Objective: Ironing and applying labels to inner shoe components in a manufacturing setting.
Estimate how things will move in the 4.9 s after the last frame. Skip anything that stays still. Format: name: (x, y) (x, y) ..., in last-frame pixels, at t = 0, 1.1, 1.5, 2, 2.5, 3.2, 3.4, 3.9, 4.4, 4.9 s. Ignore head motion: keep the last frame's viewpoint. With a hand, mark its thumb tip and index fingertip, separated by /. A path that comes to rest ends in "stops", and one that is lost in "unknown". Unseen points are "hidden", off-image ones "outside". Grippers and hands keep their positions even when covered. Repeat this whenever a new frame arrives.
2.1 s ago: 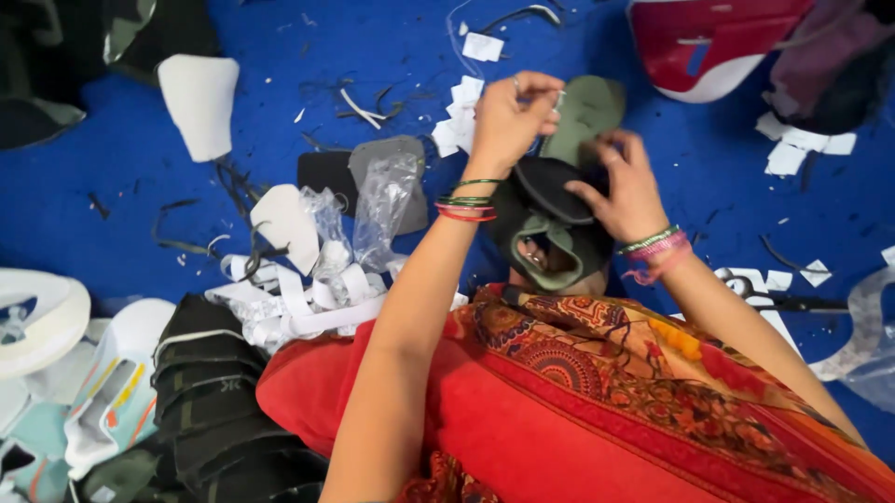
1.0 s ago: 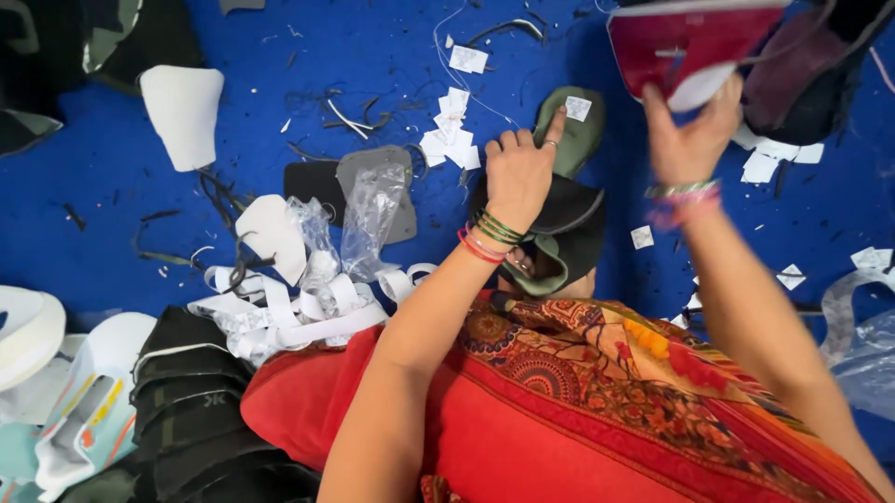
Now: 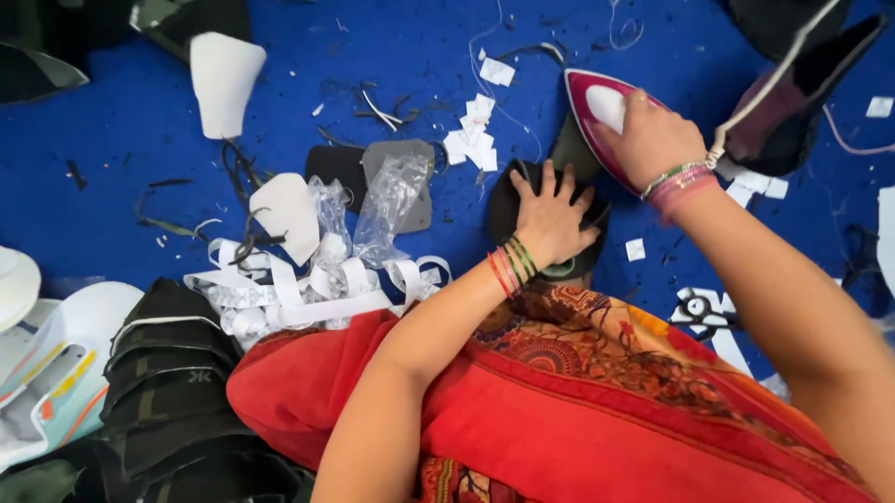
pink and white electric iron: (629, 126) (687, 60) (701, 139) (726, 113) stops
black and olive shoe upper: (552, 207) (514, 164) hidden hidden hidden hidden hidden hidden hidden hidden
black and olive shoe upper: (189, 17) (189, 17) (189, 17) (435, 65) (604, 150) (513, 267) (519, 259) (514, 265) (518, 247) (527, 240)
purple and black shoe upper: (776, 119) (776, 119) (776, 119) (776, 119) (776, 119) (776, 119) (786, 184) hidden hidden hidden
cream foam tongue piece: (225, 82) (225, 82) (225, 82) (266, 112) (283, 117) stops
small white label: hidden hidden hidden hidden hidden hidden hidden hidden (848, 153) (683, 210)
left hand: (594, 236)/(588, 194) (445, 161)/(442, 137) (170, 18)/outside (359, 80)/(358, 39) (530, 204)/(503, 139) (545, 232)/(542, 218) (552, 203)/(552, 189) (562, 250)/(567, 217) (567, 245)/(579, 213) (569, 233)/(581, 206)
right hand: (596, 131)/(636, 111) (694, 78)/(710, 75) (697, 165)/(726, 146) (558, 218)/(616, 148) (649, 186)/(608, 141) (711, 222)/(769, 219) (812, 211)/(873, 201) (808, 220)/(819, 212) (869, 161)/(891, 152) (698, 209)/(696, 202)

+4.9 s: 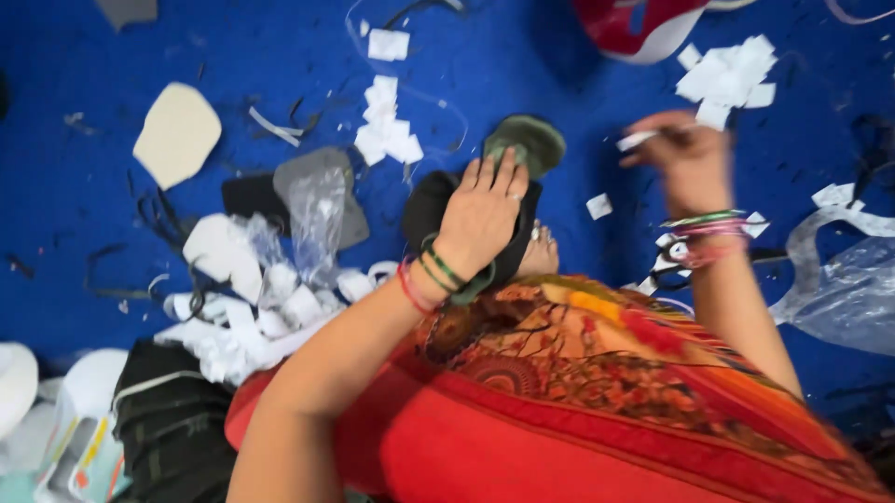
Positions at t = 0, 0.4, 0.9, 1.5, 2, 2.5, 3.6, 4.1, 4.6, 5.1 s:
pink and white electric iron: (639, 21) (639, 21) (639, 21) (577, 137) (554, 158) (557, 159) (638, 130) (641, 123) (646, 114) (652, 103)
black and olive shoe upper: (478, 210) (470, 210) (478, 217) (472, 213) (463, 221) (472, 218) hidden hidden hidden hidden
black and olive shoe upper: hidden hidden hidden hidden hidden hidden outside outside outside (105, 308)
small white label: (636, 140) (522, 131) (520, 136) hidden hidden hidden hidden hidden hidden hidden
left hand: (511, 198)/(518, 163) (503, 191)/(511, 147) (517, 195)/(512, 136) (529, 187)/(530, 154) (529, 265)/(517, 236) (533, 260)/(518, 229) outside outside (1, 194)/outside (76, 290)/(89, 278)
right hand: (654, 134)/(648, 127) (535, 127)/(538, 121) (594, 95)/(644, 68) (553, 165)/(592, 128) (543, 165)/(584, 127) (546, 164)/(579, 121) (673, 134)/(682, 112) unknown

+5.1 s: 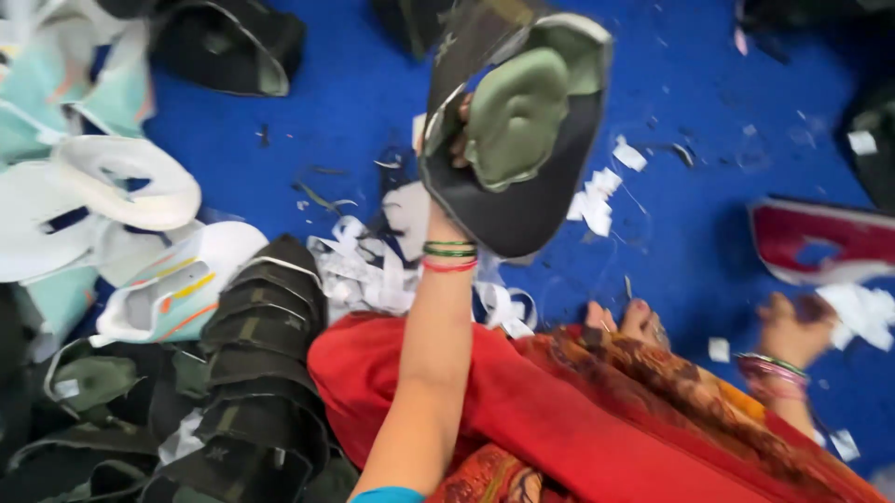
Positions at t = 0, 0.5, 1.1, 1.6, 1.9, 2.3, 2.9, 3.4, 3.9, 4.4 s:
pink and white electric iron: (822, 240) (822, 240) (822, 240) (822, 240) (822, 240) (822, 240) (822, 240) (789, 254) (770, 253) (781, 251)
black and olive shoe upper: (515, 126) (727, 216) (657, 256) (660, 271) (669, 273) (675, 280) (681, 285) (669, 283) (657, 284) (657, 286)
small white label: hidden hidden (630, 147) (635, 138) (700, 197) (715, 237) (718, 237) hidden hidden hidden
left hand: (443, 122)/(463, 119) (606, 173)/(613, 147) (660, 193)/(651, 181) (626, 139)/(632, 137) (685, 191)/(701, 189) (711, 232)/(718, 229) (660, 256)/(708, 233) (687, 264)/(712, 243) (702, 328)/(692, 285) (696, 335)/(693, 286)
right hand: (768, 291)/(799, 287) (731, 246)/(722, 219) (644, 316)/(646, 282) (650, 283)/(643, 277) (659, 282)/(709, 248) (659, 284)/(716, 242) (787, 289)/(854, 293) (732, 259)/(779, 244) (717, 252)/(766, 240) (737, 246)/(780, 231)

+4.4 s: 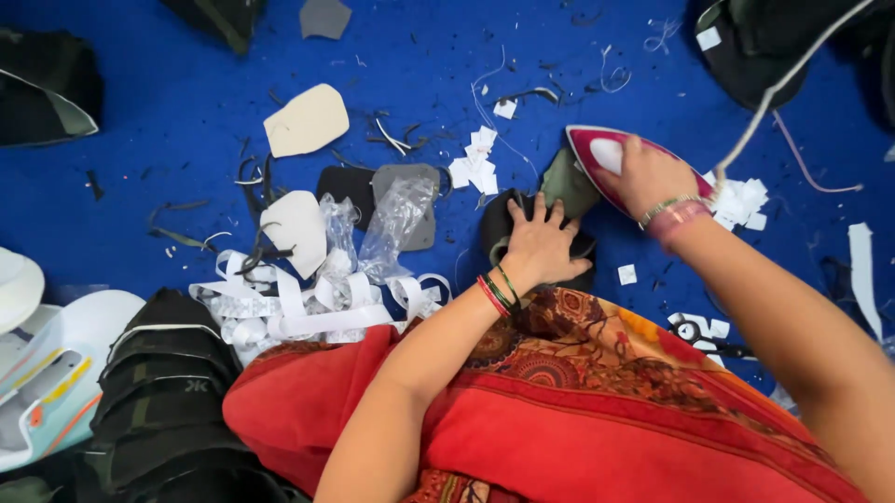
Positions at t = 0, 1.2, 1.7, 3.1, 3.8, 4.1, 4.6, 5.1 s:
pink and white electric iron: (632, 168) (685, 157) (645, 140) stops
black and olive shoe upper: (217, 17) (217, 17) outside (519, 225) (526, 222) (527, 225) (525, 237) (528, 241)
clear plastic bag: (396, 224) (396, 224) (396, 224) (358, 259) (337, 232) stops
grey fabric tongue piece: (406, 204) (406, 204) (406, 204) (386, 203) stops
black fabric tongue piece: (344, 189) (344, 189) hidden (340, 184) (321, 178) stops
small white label: hidden hidden hidden hidden (421, 286) (464, 242) (537, 167) (546, 169)
left hand: (586, 265)/(574, 218) (136, 37)/(74, 2) (353, 8)/outside (353, 181)/(343, 169) (424, 292)/(413, 283) (422, 269)/(424, 263) (533, 168)/(531, 167) (539, 174)/(535, 165)
right hand: (600, 170)/(632, 146) (676, 193)/(714, 175) (606, 217)/(627, 197) (525, 248)/(503, 221) (534, 240)/(514, 214) (530, 251)/(520, 219) (537, 234)/(554, 185) (532, 237)/(551, 175)

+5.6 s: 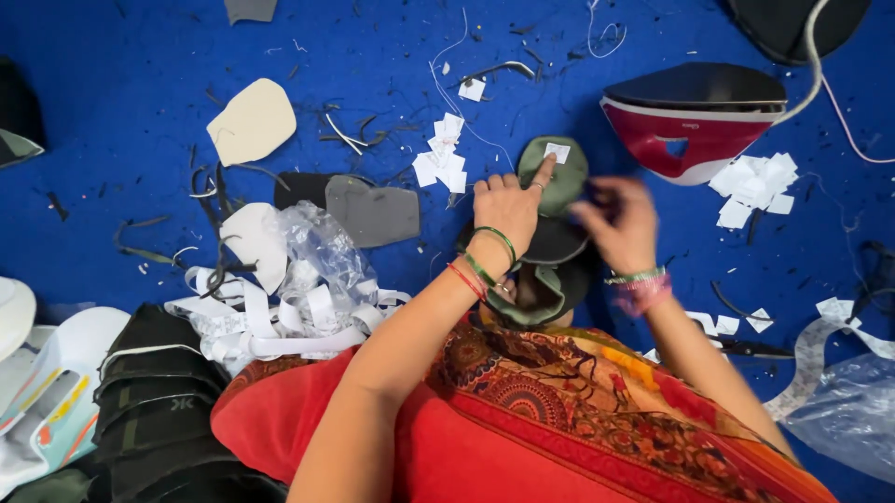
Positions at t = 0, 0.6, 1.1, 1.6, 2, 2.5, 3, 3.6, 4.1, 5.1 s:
pink and white electric iron: (692, 120) (629, 159) (609, 163) (616, 178) (585, 170) (572, 185) (619, 85) (695, 90) stops
black and olive shoe upper: (20, 119) (20, 119) (20, 119) (20, 119) (20, 119) (20, 119) (20, 119) outside (413, 89) (587, 220)
left hand: (523, 197)/(552, 154) (533, 193)/(555, 154) (581, 253)/(564, 205) (580, 253)/(564, 204) (585, 255)/(566, 203) (567, 248)/(553, 210) outside outside (182, 210)/(166, 162) (521, 207)/(543, 225)
right hand: (574, 216)/(601, 179) (587, 177)/(630, 151) (573, 180)/(614, 150) (590, 191)/(622, 157) (568, 165)/(608, 139) (579, 162)/(616, 129) (699, 117)/(688, 113) (681, 215)/(686, 217) (426, 264)/(432, 238) (714, 224)/(628, 123)

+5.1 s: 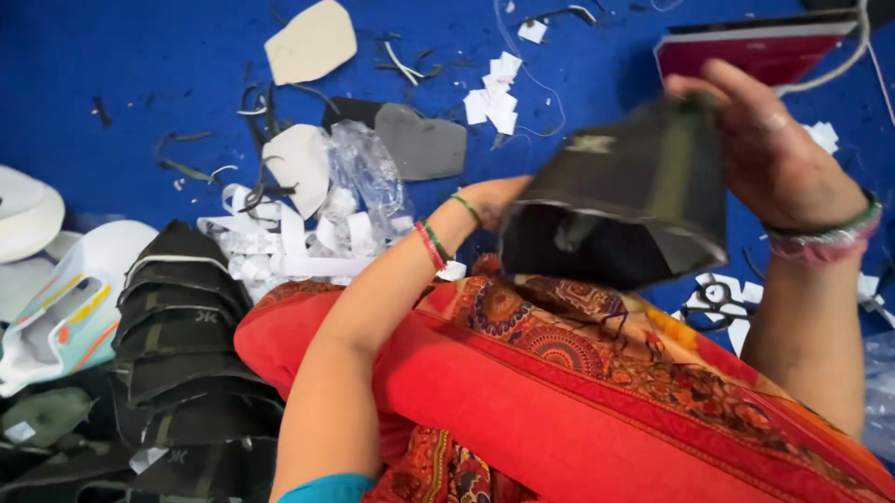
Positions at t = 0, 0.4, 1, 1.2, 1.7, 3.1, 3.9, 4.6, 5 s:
pink and white electric iron: (755, 53) (755, 53) (755, 53) (755, 53) (755, 53) (755, 53) (669, 84) (651, 92) (667, 66)
black and olive shoe upper: (622, 196) (593, 170) (557, 192) (557, 188) (558, 186) (562, 187) (566, 179) (580, 179) (584, 170)
small white label: hidden hidden hidden (785, 165) (797, 159) (604, 105) hidden hidden (618, 97)
left hand: (554, 180)/(574, 200) (608, 125)/(591, 99) (589, 193)/(598, 163) (591, 192)/(596, 162) (591, 191)/(595, 162) (591, 155)/(591, 108) (596, 151)/(592, 103) (604, 179)/(592, 129) (602, 176)/(592, 130)
right hand: (789, 171)/(708, 71) (586, 258)/(570, 243) (765, 143)/(778, 133) (811, 152)/(806, 145) (805, 164)/(809, 161) (606, 112)/(611, 111) (628, 119)/(676, 99) (626, 106)/(674, 91) (629, 94)/(680, 69)

